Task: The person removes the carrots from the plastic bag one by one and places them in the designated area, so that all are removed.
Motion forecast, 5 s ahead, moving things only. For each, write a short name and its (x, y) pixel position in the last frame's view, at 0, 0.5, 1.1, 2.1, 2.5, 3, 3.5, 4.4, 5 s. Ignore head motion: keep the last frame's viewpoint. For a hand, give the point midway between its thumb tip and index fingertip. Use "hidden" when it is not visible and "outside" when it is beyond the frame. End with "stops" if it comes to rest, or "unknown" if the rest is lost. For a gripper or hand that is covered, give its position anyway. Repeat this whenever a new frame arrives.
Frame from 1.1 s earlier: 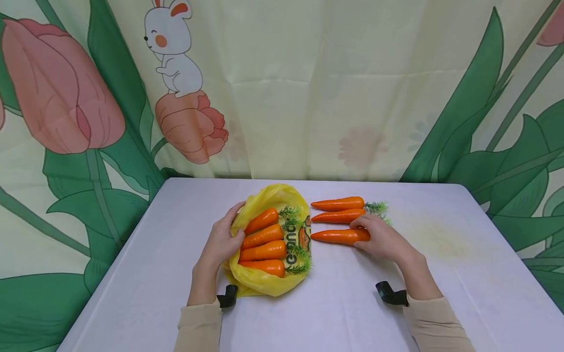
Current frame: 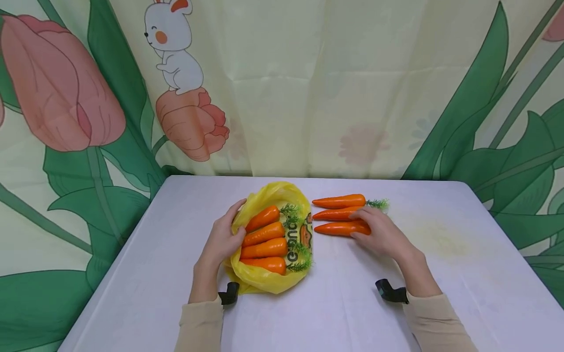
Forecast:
right hand: (355, 228) (334, 227) (310, 224) (277, 236) (273, 241) (270, 246) (272, 249) stops

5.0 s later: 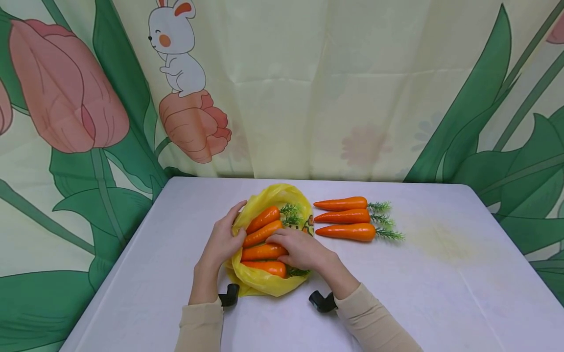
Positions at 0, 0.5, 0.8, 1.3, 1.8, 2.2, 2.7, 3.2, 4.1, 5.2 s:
orange toy carrot with green leaves: (265, 252) (266, 250) (268, 248) (272, 239) (279, 234) (286, 231) (294, 230) (304, 231) (329, 235) (349, 248)
right hand: (274, 252) (275, 251) (276, 249) (284, 241) (292, 235) (299, 232) (305, 231) (316, 233) (341, 238) (366, 250)

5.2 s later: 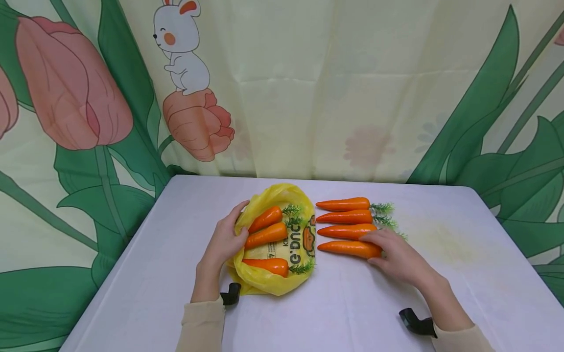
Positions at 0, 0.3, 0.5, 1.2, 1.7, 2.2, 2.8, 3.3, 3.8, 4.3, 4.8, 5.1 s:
right hand: (368, 251) (369, 253) (370, 254) (372, 254) (373, 253) (374, 254) (374, 254) (365, 246) (335, 236) (308, 236) (282, 243) (270, 249)

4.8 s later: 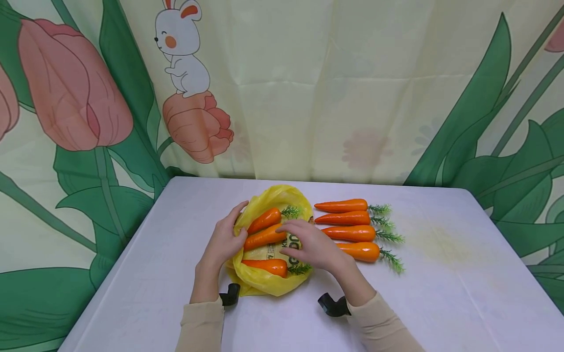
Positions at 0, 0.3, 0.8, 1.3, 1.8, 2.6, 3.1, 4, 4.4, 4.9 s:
orange toy carrot with green leaves: (268, 266) (268, 266) (268, 266) (266, 266) (266, 267) (267, 263) (270, 257) (296, 234) (320, 221) (353, 206)
right hand: (281, 244) (270, 249) (263, 258) (263, 266) (265, 270) (269, 266) (276, 258) (307, 235) (328, 222) (366, 209)

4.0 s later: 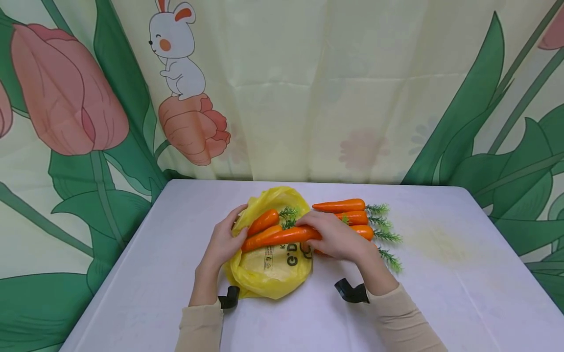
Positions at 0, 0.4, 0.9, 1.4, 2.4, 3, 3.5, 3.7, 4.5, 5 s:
orange toy carrot with green leaves: (293, 235) (317, 222) (350, 206) (385, 198) (415, 202) (417, 212) stops
right hand: (304, 236) (325, 223) (363, 209) (394, 201) (425, 203) (430, 212) (429, 212) (431, 214) (428, 210) (415, 201)

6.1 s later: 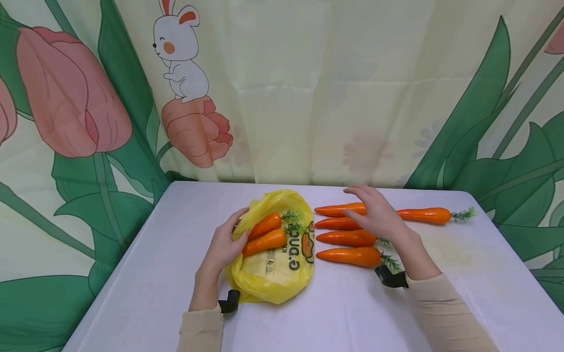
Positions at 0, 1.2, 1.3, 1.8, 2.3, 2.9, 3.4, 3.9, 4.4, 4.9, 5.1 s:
orange toy carrot with green leaves: (266, 242) (266, 242) (266, 242) (266, 242) (265, 243) (265, 245) (265, 245) (265, 245) (265, 243) (273, 234) (281, 229)
right hand: (348, 203) (280, 228) (278, 230) (270, 239) (268, 243) (270, 245) (271, 244) (271, 244) (273, 242) (286, 233) (295, 228)

